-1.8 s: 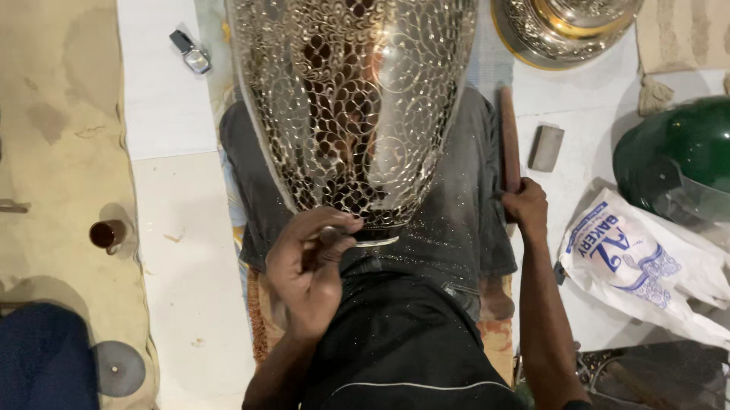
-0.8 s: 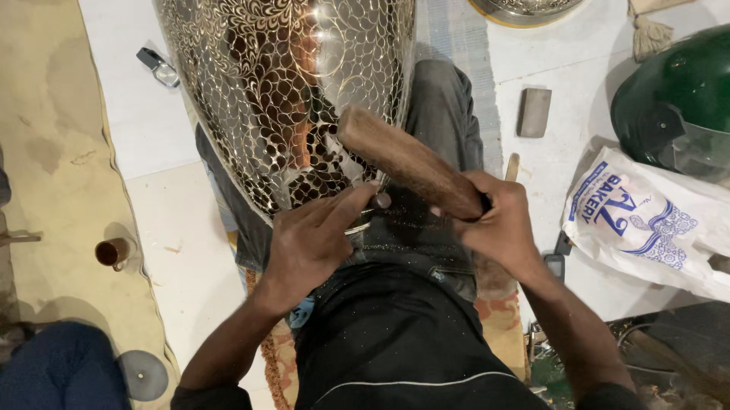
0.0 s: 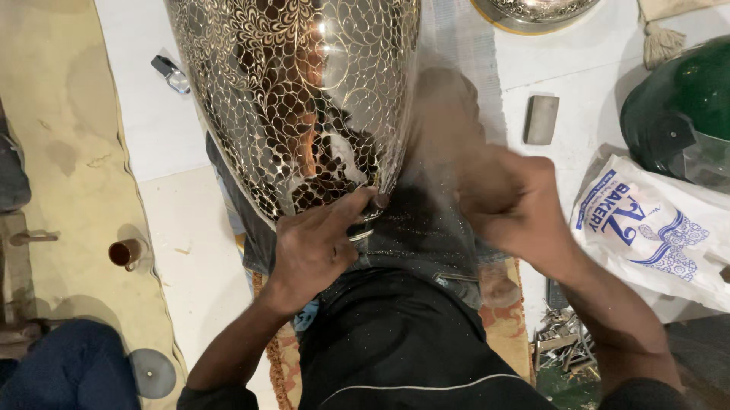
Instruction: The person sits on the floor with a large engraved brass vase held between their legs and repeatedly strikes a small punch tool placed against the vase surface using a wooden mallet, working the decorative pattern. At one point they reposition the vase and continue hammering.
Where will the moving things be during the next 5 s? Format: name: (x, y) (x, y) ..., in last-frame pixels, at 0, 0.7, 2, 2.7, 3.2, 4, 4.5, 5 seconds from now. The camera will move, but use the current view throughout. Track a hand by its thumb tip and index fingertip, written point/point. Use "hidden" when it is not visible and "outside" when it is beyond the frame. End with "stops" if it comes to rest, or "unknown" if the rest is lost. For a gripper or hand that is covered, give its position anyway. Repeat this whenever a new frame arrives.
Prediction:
wooden mallet stick: (462, 142) (386, 190) (402, 199) (428, 186) (469, 199) (415, 168) (394, 195) (379, 188)
small metal punch: (379, 200) hidden hidden hidden (365, 191) (369, 210) hidden hidden
left hand: (342, 235)/(362, 190) (343, 234)/(364, 204) (344, 232)/(369, 211) (357, 240)/(385, 194) (338, 231)/(360, 209) (329, 224)/(358, 194) (335, 236)/(356, 196) (338, 233)/(355, 199)
right hand: (465, 211)/(473, 188) (462, 225)/(462, 201) (453, 216)/(461, 206) (465, 225)/(459, 206) (449, 230)/(460, 228) (450, 225)/(453, 198) (490, 218)/(480, 186) (484, 225)/(477, 185)

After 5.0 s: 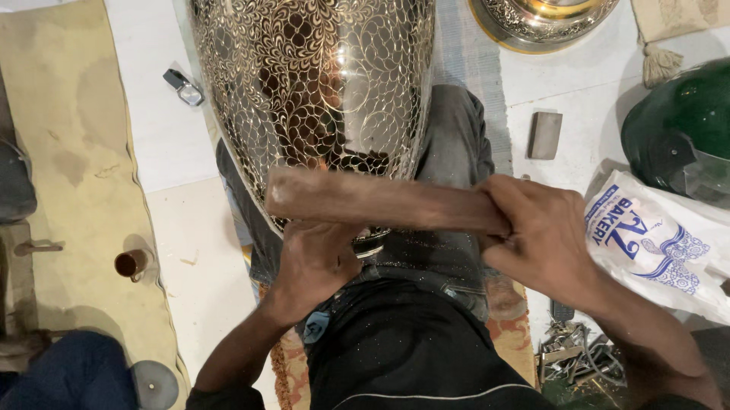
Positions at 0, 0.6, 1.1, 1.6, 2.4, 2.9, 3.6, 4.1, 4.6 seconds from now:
wooden mallet stick: (390, 203) (469, 118) (378, 200) (368, 190) (508, 112) (393, 188) (338, 214) (300, 255) (319, 218)
small metal punch: hidden (382, 214) hidden hidden (302, 223) (327, 236) (322, 247) (321, 251) (319, 256)
left hand: (350, 247)/(368, 214) (340, 239)/(367, 203) (339, 239)/(364, 213) (344, 243)/(365, 200) (330, 227)/(312, 204) (334, 231)/(322, 212) (329, 248)/(313, 226) (352, 261)/(331, 239) (327, 234)/(324, 235)
right hand: (493, 240)/(487, 201) (467, 218)/(477, 193) (485, 240)/(489, 212) (481, 231)/(484, 200) (444, 187)/(450, 177) (453, 240)/(450, 210) (457, 236)/(439, 182) (440, 223)/(424, 192) (451, 219)/(450, 183)

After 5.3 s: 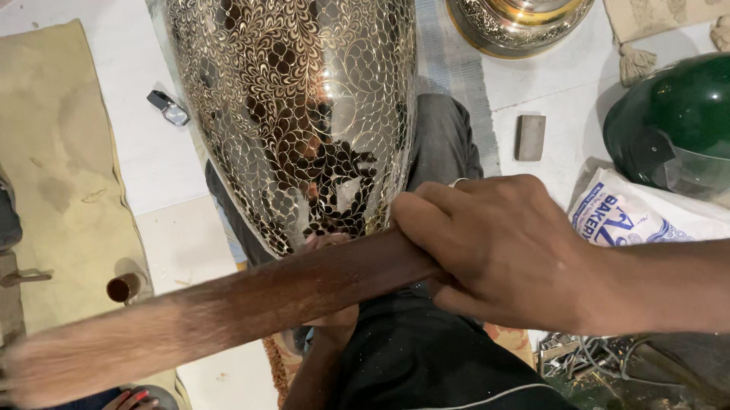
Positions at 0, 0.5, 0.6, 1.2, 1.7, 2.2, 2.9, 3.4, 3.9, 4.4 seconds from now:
wooden mallet stick: (245, 305) (267, 292) (288, 277) (225, 327) (230, 321) (229, 295) (288, 258) (289, 260) (278, 249) (291, 236)
left hand: (345, 264)/(326, 242) (336, 286)/(330, 245) (341, 285)/(331, 244) (347, 282)/(322, 242) (342, 277)/(327, 247) (345, 271)/(323, 248) (328, 265)/(331, 252) (332, 262)/(340, 250) (323, 264)/(336, 247) (322, 263)/(336, 253)
right hand: (430, 275)/(422, 229) (436, 269)/(426, 227) (417, 252)/(418, 213) (409, 274)/(400, 234) (431, 273)/(420, 229) (427, 258)/(416, 225) (450, 254)/(431, 219) (446, 257)/(436, 221) (444, 259)/(434, 221) (452, 246)/(434, 201)

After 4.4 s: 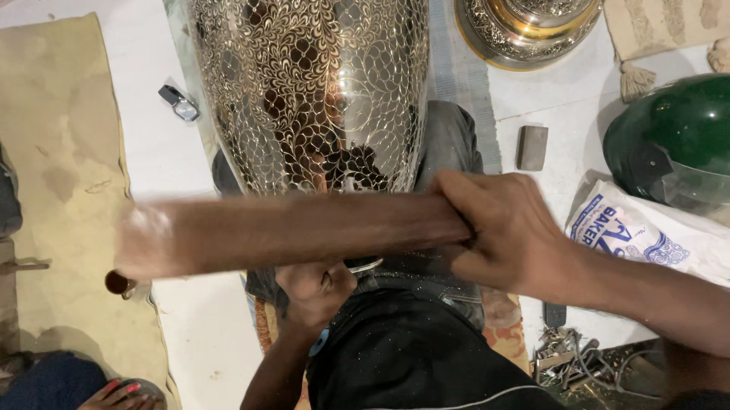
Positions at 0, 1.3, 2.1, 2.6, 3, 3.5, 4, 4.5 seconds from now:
wooden mallet stick: (299, 230) (327, 175) (361, 159) (321, 227) (233, 221) (242, 235) (293, 175) (240, 217)
small metal punch: (326, 277) (333, 274) (331, 238) (323, 270) (321, 265) (320, 270) (334, 232) (319, 263)
left hand: (325, 261)/(340, 251) (333, 265)/(348, 227) (332, 235)/(324, 213) (328, 240)/(322, 225) (323, 246)/(324, 226) (323, 256)/(328, 238) (329, 228)/(328, 212) (329, 257)/(320, 217)
right hand: (457, 246)/(442, 201) (450, 229)/(457, 195) (418, 233)/(430, 207) (440, 225)/(439, 192) (423, 220)/(422, 197) (422, 234)/(417, 197) (429, 216)/(410, 173) (422, 209)/(423, 173)

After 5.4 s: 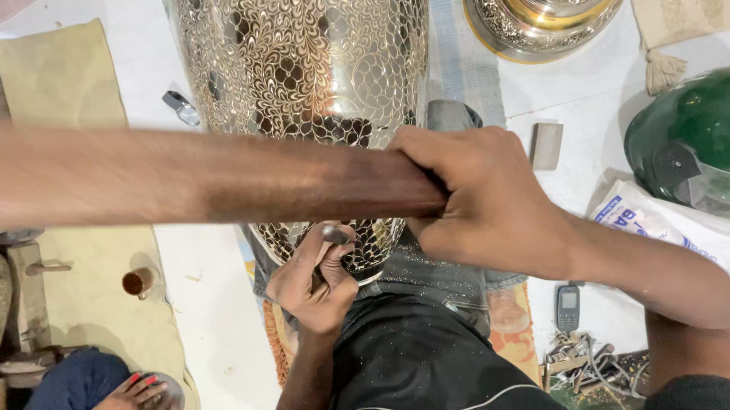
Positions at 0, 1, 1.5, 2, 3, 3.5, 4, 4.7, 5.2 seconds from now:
wooden mallet stick: (234, 179) (296, 226) (287, 227) (486, 149) (277, 211) (270, 210) (304, 196) (315, 203) (314, 199)
small metal punch: (331, 239) (317, 273) (317, 270) (313, 231) (333, 264) (334, 264) (333, 259) (332, 254) (334, 253)
large engraved brass vase: (308, 117) (308, 117) (308, 117) (312, 121) (302, 98) stops
left hand: (332, 257)/(326, 225) (330, 255)/(328, 222) (329, 259)/(334, 228) (338, 234)/(320, 209) (342, 237)/(342, 247) (345, 242)/(346, 233) (338, 234)/(343, 228) (337, 235)/(343, 219) (339, 229)/(343, 218)
right hand: (420, 219)/(409, 181) (436, 220)/(426, 191) (440, 227)/(423, 190) (436, 203)/(448, 189) (491, 249)/(483, 214) (463, 252)/(459, 212) (487, 234)/(460, 208) (449, 223)/(455, 182) (451, 247)/(456, 194)

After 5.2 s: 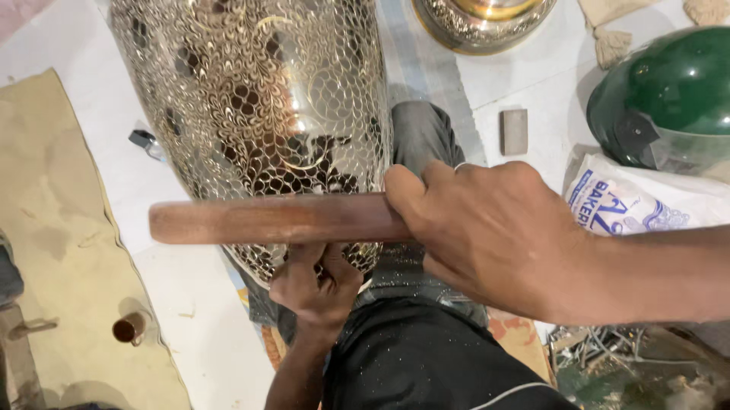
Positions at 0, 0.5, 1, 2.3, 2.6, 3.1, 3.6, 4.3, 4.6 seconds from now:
wooden mallet stick: (291, 219) (251, 239) (234, 238) (233, 251) (290, 247) (264, 246) (238, 239) (272, 232) (241, 230)
small metal punch: (322, 268) (322, 273) (323, 276) (323, 280) (321, 277) (320, 279) (318, 284) (319, 276) (316, 285)
left hand: (323, 243)/(325, 232) (330, 256)/(329, 249) (326, 259)/(328, 247) (326, 254)/(325, 243) (328, 256)/(327, 255) (329, 264)/(325, 253) (329, 265)/(322, 248) (314, 252)/(322, 238) (325, 261)/(323, 253)
right hand: (433, 245)/(429, 193) (436, 235)/(429, 199) (432, 240)/(433, 196) (426, 238)/(415, 212) (433, 228)/(423, 203) (461, 220)/(442, 213) (428, 236)/(419, 215) (443, 216)/(426, 216) (441, 245)/(415, 217)

